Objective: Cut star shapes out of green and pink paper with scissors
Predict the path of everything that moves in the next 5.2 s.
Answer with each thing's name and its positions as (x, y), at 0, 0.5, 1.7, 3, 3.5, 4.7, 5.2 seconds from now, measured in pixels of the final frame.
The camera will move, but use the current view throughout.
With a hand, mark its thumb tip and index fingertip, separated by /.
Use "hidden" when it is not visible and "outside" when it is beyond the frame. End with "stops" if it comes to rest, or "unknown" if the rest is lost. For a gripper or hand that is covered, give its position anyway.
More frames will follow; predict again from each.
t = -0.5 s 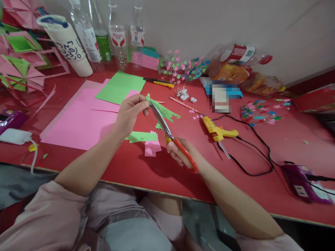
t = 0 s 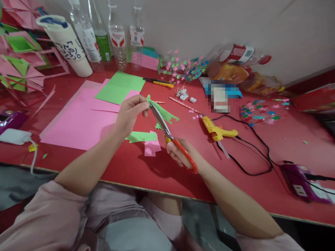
red and yellow handled scissors: (171, 137) (170, 136) (169, 137) (190, 124) (180, 129) (172, 135) (170, 135)
green paper strip with star cutouts: (163, 112) (162, 113) (169, 100) (159, 137) (157, 147) stops
left hand: (147, 104)/(146, 109) (147, 103)/(146, 106) (151, 106)/(147, 107) (151, 123)/(148, 124) (158, 135)/(158, 135) (151, 109)/(149, 111) (148, 106)/(148, 108)
right hand: (165, 140)/(170, 151) (165, 141)/(170, 151) (163, 142)/(169, 152) (185, 129)/(179, 140) (169, 133)/(176, 141) (165, 145)/(168, 148) (164, 147)/(169, 150)

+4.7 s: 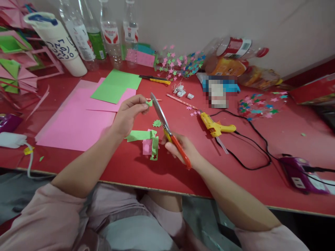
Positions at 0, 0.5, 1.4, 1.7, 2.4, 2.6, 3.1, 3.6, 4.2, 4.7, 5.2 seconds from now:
right hand: (162, 143)/(166, 145) (162, 144)/(167, 147) (162, 141)/(168, 148) (162, 139)/(168, 148) (163, 141)/(169, 147) (162, 141)/(169, 148) (162, 139)/(170, 147) (164, 139)/(167, 148) (164, 137)/(166, 148) (163, 138)/(166, 148) (165, 134)/(168, 145)

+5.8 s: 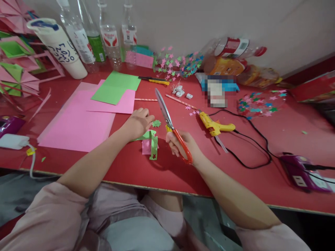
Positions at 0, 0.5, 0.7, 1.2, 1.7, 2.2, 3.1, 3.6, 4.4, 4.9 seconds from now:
red and yellow handled scissors: (172, 128) (174, 126) (173, 125) (178, 124) (171, 127) (168, 131) stops
green paper strip with star cutouts: (154, 145) (155, 145) (149, 143) (159, 137) (147, 102) (145, 100) (148, 103) stops
left hand: (152, 122)/(150, 122) (156, 134)/(148, 137) (156, 134)/(155, 136) (167, 135)/(165, 137) (148, 104)/(146, 107) (147, 102)/(145, 108) (154, 105)/(149, 112) stops
right hand: (165, 132)/(169, 141) (166, 129)/(171, 139) (164, 130)/(171, 138) (166, 133)/(171, 137) (162, 138)/(170, 141) (160, 141)/(169, 144) (163, 137)/(168, 145) stops

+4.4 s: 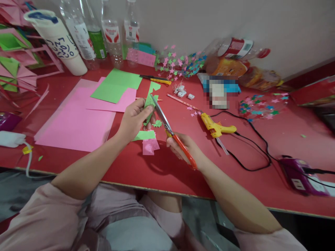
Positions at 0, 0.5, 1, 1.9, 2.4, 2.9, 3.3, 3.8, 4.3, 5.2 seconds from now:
green paper strip with star cutouts: (150, 103) (150, 103) (150, 103) (155, 107) (155, 108) (155, 108) (150, 103) (150, 99) (146, 98) (145, 100)
left hand: (156, 104)/(151, 111) (156, 104)/(151, 111) (153, 102)/(148, 112) (154, 107)/(148, 113) (156, 107)/(149, 114) (153, 107)/(148, 112) (150, 100)/(145, 104) (152, 101)/(149, 103) (147, 103)/(144, 107) (145, 105)/(142, 106)

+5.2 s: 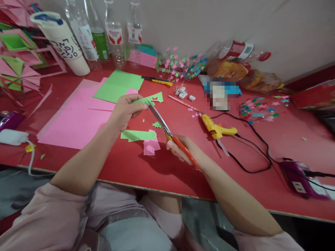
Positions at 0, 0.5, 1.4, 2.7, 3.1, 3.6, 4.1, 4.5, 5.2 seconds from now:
left hand: (147, 106)/(145, 107) (147, 106)/(143, 107) (147, 105)/(141, 107) (147, 105)/(143, 108) (147, 105)/(143, 107) (151, 102)/(147, 110) stops

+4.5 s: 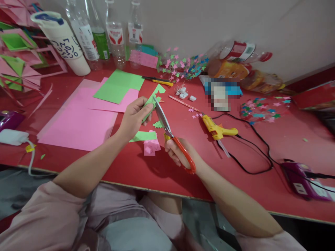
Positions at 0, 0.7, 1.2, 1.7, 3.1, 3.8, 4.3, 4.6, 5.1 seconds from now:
green paper strip with star cutouts: (152, 102) (152, 101) (157, 98) (147, 99) (146, 91) (146, 92) (145, 91) (145, 93) (148, 97)
left hand: (154, 103)/(149, 111) (153, 103)/(148, 109) (164, 113)/(160, 124) (150, 100)/(150, 111) (148, 101)/(145, 107) (146, 102)/(143, 107) (146, 102)/(143, 108) (144, 98)/(139, 105) (146, 99)/(144, 105)

